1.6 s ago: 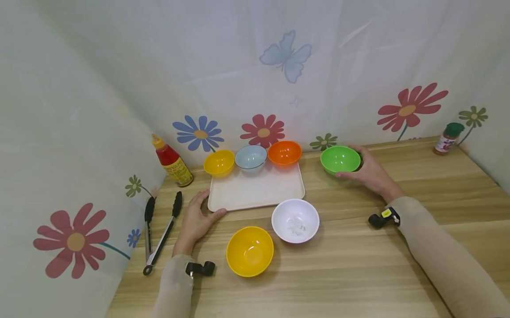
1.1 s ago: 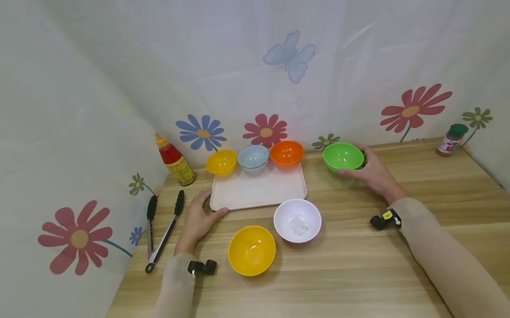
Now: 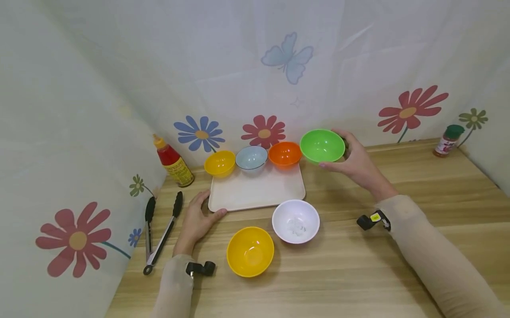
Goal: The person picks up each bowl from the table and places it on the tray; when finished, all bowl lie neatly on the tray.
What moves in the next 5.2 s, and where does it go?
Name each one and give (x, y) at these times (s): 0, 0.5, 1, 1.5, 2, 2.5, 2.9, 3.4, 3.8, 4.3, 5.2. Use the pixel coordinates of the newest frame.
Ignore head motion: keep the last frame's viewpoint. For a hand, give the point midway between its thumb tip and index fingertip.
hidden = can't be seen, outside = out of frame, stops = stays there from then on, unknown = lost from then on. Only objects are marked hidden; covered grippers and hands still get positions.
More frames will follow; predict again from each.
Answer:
green plastic bowl: (323, 147) (306, 145) (279, 148) (258, 152) (240, 155) (231, 166) (227, 174) (228, 183) (229, 189) (224, 191) (220, 191)
right hand: (319, 147) (303, 145) (277, 148) (255, 152) (238, 155) (230, 166) (226, 173) (227, 182) (228, 186) (231, 188) (232, 178)

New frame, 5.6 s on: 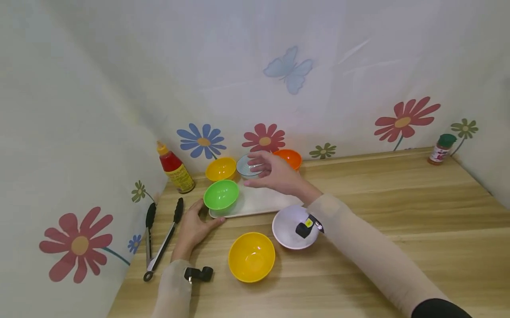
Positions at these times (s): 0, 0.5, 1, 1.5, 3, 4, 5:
white bowl with red outside: (295, 228) (295, 228) (295, 228) (295, 228) (297, 221) (286, 197) (261, 186)
right hand: (242, 169) (284, 158) (305, 181) (299, 211) (297, 217) (288, 194) (261, 185)

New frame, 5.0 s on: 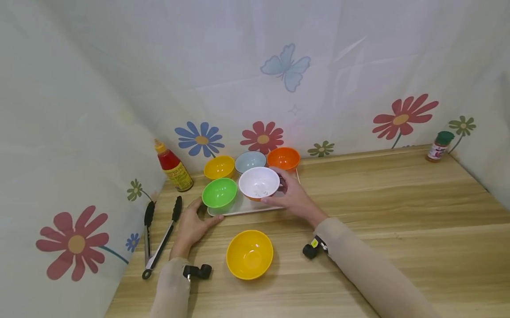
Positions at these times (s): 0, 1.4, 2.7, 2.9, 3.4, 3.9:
right hand: (260, 183) (256, 189) (270, 161) (267, 173) (260, 210) (251, 232)

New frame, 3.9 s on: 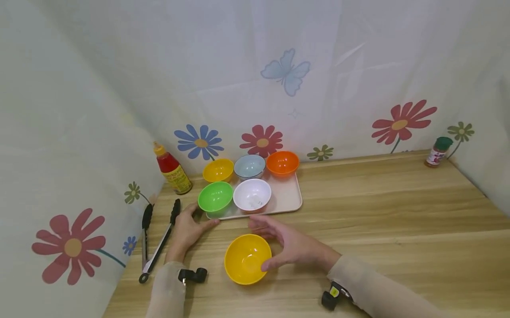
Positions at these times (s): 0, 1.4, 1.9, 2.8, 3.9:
large yellow plastic bowl: (248, 259) (248, 253) (255, 234) (291, 179) (290, 184)
right hand: (250, 236) (249, 246) (255, 227) (290, 178) (287, 182)

